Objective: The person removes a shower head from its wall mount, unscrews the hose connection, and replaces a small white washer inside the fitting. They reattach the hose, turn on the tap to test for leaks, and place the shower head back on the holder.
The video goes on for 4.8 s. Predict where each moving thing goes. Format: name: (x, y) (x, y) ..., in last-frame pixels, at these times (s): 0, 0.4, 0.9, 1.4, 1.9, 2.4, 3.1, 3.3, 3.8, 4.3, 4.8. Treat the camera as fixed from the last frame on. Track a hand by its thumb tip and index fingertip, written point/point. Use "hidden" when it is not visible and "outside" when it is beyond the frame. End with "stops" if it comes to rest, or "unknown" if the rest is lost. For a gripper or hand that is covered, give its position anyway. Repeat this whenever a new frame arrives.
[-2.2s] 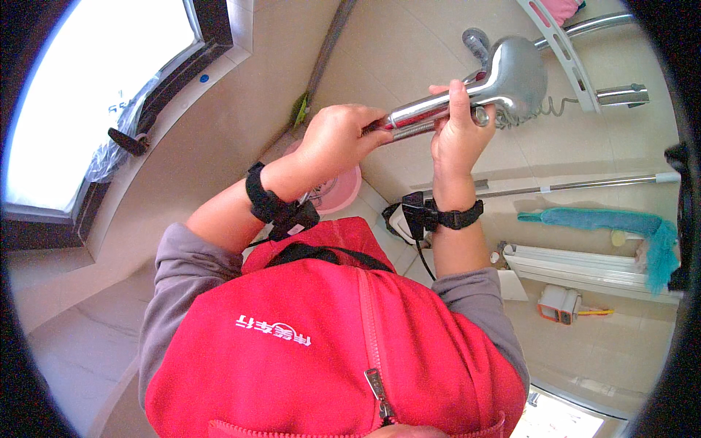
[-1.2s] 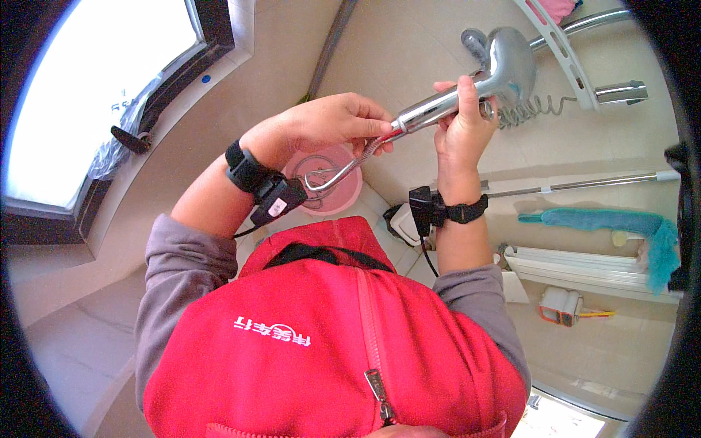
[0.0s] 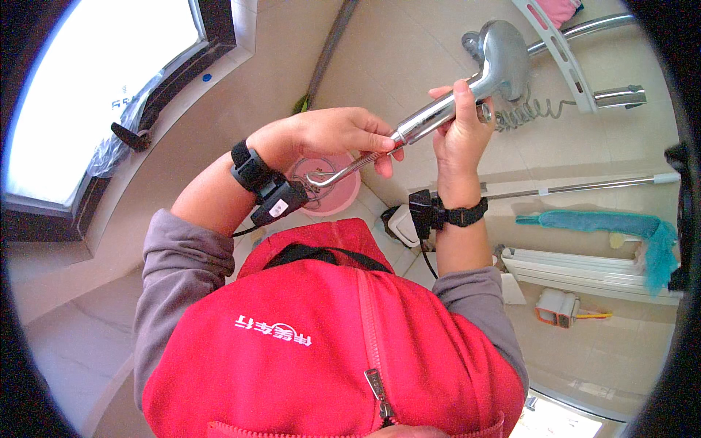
chrome shower head: (486, 83) (497, 83) (502, 84) (481, 75) (485, 103) (481, 83) (485, 74) (472, 71) (452, 66) (446, 42) (444, 28)
flexible metal shower hose: (342, 174) (340, 181) (366, 163) (355, 214) (357, 201) (353, 208) (378, 191) (368, 208) (348, 173) (347, 160) (363, 148)
left hand: (396, 143)/(399, 157) (414, 150)/(399, 155) (392, 123)/(376, 123) (428, 179)/(398, 184) (419, 178)/(391, 186) (419, 156)/(394, 160) (430, 149)/(419, 179) (439, 167)/(408, 174) (399, 125)/(379, 126) (405, 110)/(393, 97) (410, 120)/(403, 104)
right hand: (459, 83)/(466, 80) (471, 81)/(475, 76) (451, 77)/(460, 79) (454, 90)/(452, 85) (467, 100)/(462, 98) (453, 88)/(450, 92) (469, 80)/(453, 83) (460, 78)/(443, 81) (418, 75)/(419, 80) (404, 71)/(418, 65) (418, 94)/(418, 84)

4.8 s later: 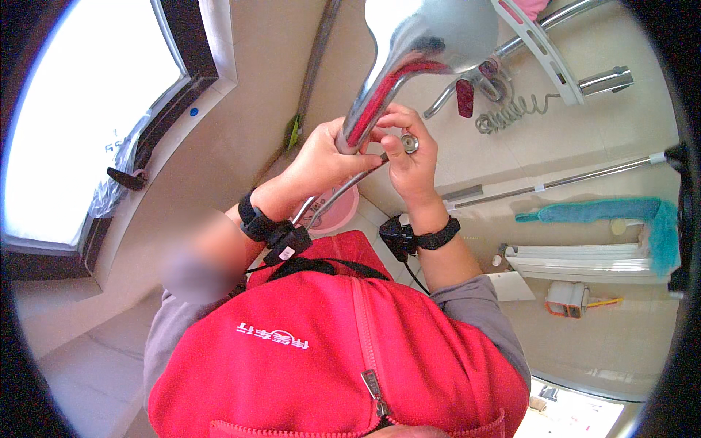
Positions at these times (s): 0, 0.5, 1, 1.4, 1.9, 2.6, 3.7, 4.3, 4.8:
chrome shower head: (403, 57) (433, 94) (478, 114) (531, 149) (557, 198) (504, 131) (442, 64) (457, 79) (478, 98)
flexible metal shower hose: (334, 197) (344, 201) (407, 187) (429, 202) (483, 201) (419, 101) (354, 46) (370, 57) (400, 60)
left hand: (379, 160)/(371, 144) (391, 163)/(393, 138) (409, 165)/(416, 152) (419, 154)/(422, 160) (481, 167)/(478, 164) (454, 65)/(455, 55) (366, 1)/(380, 10) (400, 24)/(400, 24) (433, 10)/(435, 10)
right hand: (380, 137)/(383, 122) (381, 138)/(373, 129) (439, 154)/(428, 153) (510, 192)/(511, 191) (537, 215)/(538, 219) (479, 145)/(483, 147) (422, 75)/(425, 76) (436, 88)/(442, 80) (454, 103)/(458, 101)

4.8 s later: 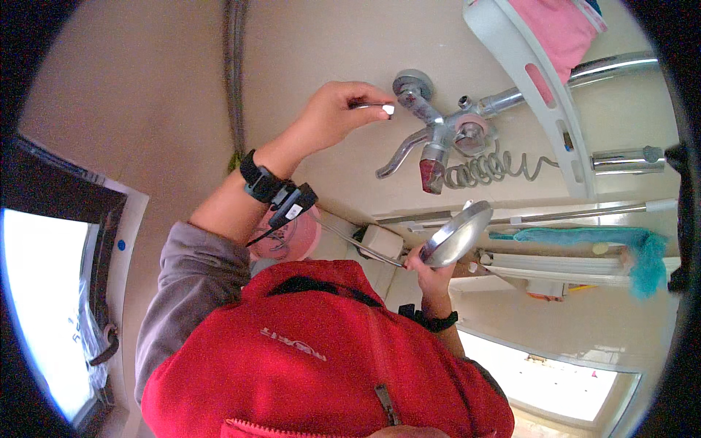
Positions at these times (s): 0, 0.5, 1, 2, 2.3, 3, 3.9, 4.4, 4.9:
chrome shower head: (450, 242) (444, 240) (450, 251) (456, 254) (454, 255) (504, 236) (506, 256) (519, 265) (521, 264)
flexible metal shower hose: (331, 230) (311, 196) (329, 205) (347, 212) (350, 207) (392, 211) (407, 253) (390, 254) (401, 258)
left hand: (386, 116)/(390, 105) (422, 83)/(424, 71) (447, 85)/(458, 75) (464, 90)/(466, 81) (462, 89)/(464, 80) (477, 100)/(474, 93) (485, 121)/(483, 121) (500, 118)/(493, 116) (507, 121)/(500, 115)
right hand: (415, 253)/(421, 251) (406, 250)/(417, 242) (413, 261)/(424, 252) (419, 267)/(437, 243) (415, 269)/(433, 244) (484, 257)/(473, 255) (509, 257)/(502, 261) (517, 267)/(510, 270) (518, 266)/(509, 271)

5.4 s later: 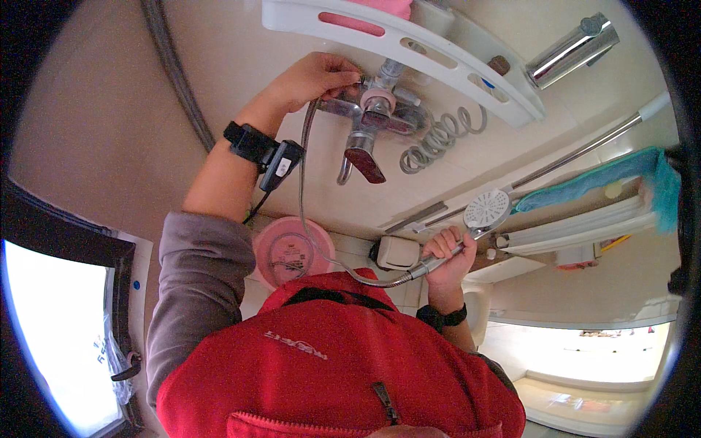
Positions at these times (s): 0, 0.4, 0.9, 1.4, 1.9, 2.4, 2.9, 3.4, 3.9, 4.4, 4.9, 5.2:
flexible metal shower hose: (308, 235) (314, 238) (340, 232) (336, 225) (328, 227) (329, 232) (309, 227) (305, 228) (306, 229) (305, 223) (313, 226) (313, 228)
left hand: (359, 81)/(359, 83) (365, 87)/(370, 76) (373, 84)/(375, 76) (378, 85)/(382, 71) (371, 88)/(379, 73) (363, 90)/(371, 81) (357, 89)/(359, 78) (363, 91)/(364, 75) (355, 88)/(367, 76) (362, 85)/(373, 74) (374, 83)/(369, 75) (370, 93)/(379, 75)
right hand: (468, 233)/(460, 241) (473, 240)/(465, 246) (473, 234)/(467, 240) (469, 227)/(463, 235) (465, 228)/(460, 235) (458, 230)/(453, 238) (452, 227)/(448, 235) (449, 229)/(445, 238) (448, 234)/(444, 241) (450, 233)/(447, 239) (454, 240)/(450, 247) (453, 240)/(450, 249)

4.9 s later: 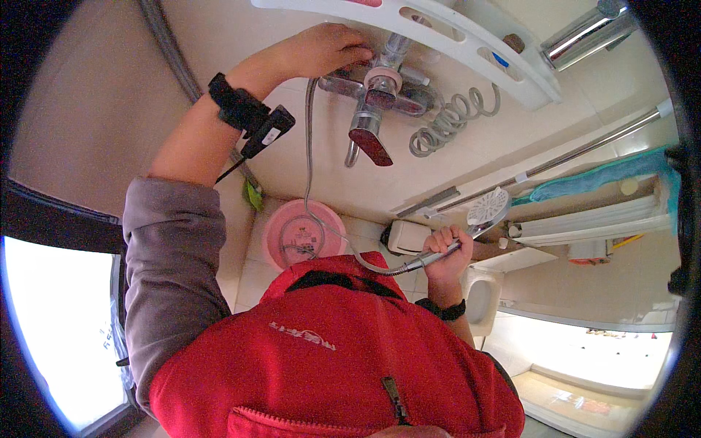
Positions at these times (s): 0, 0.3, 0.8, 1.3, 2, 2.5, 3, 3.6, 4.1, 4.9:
chrome shower head: (476, 224) (476, 225) (475, 226) (477, 230) (475, 226) (495, 241) (502, 231) (499, 227) (513, 238) (494, 235)
flexible metal shower hose: (308, 214) (308, 216) (302, 217) (314, 220) (309, 220) (360, 220) (375, 215) (378, 226) (408, 232) (353, 242)
left hand: (370, 62)/(365, 53) (366, 72)/(375, 53) (367, 69)/(363, 55) (369, 66)/(364, 58) (375, 79)/(374, 72) (399, 68)/(402, 50) (415, 80)/(413, 66) (413, 61)/(406, 46) (440, 75)/(441, 61) (395, 85)/(394, 68)
right hand: (461, 230)/(456, 238) (459, 231)/(456, 239) (458, 231)/(454, 239) (460, 234)/(457, 245) (454, 234)/(452, 244) (478, 248)/(474, 256) (484, 239)/(481, 245) (481, 237)/(478, 242) (497, 245)/(493, 249) (475, 246)/(472, 249)

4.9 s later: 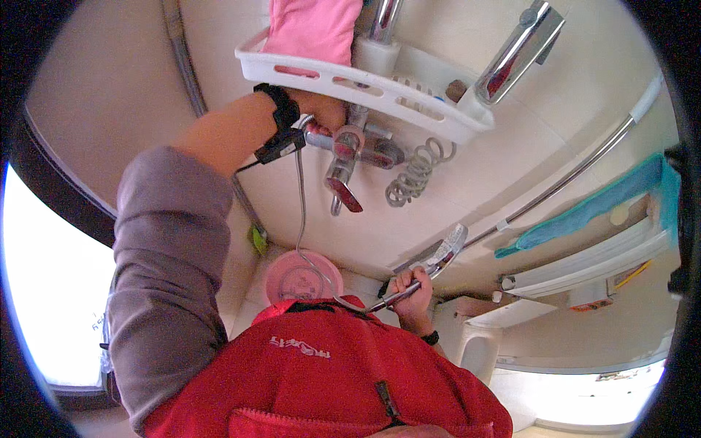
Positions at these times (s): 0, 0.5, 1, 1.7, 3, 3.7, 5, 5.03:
chrome shower head: (439, 261) (414, 259) (376, 246) (385, 258) (416, 250) (420, 281) (390, 344) (392, 344)
flexible metal shower hose: (299, 251) (280, 246) (241, 237) (258, 235) (306, 249) (324, 297) (298, 353) (302, 355)
chrome diverter knob with pink ring: (347, 146) (347, 146) (347, 146) (347, 146) (347, 146) (342, 154) (319, 195) (319, 195)
left hand: (336, 129)/(340, 116) (326, 125)/(322, 121) (299, 127)/(305, 126) (308, 127)/(317, 116) (307, 171)/(301, 154) (354, 170)/(330, 159) (309, 232)/(289, 210) (317, 242)/(301, 223)
right hand: (419, 271)/(417, 274) (397, 264)/(392, 273) (360, 254)/(359, 259) (370, 262)/(365, 267) (398, 260)/(396, 265) (401, 291)/(403, 294) (374, 351)/(370, 358) (375, 351)/(372, 358)

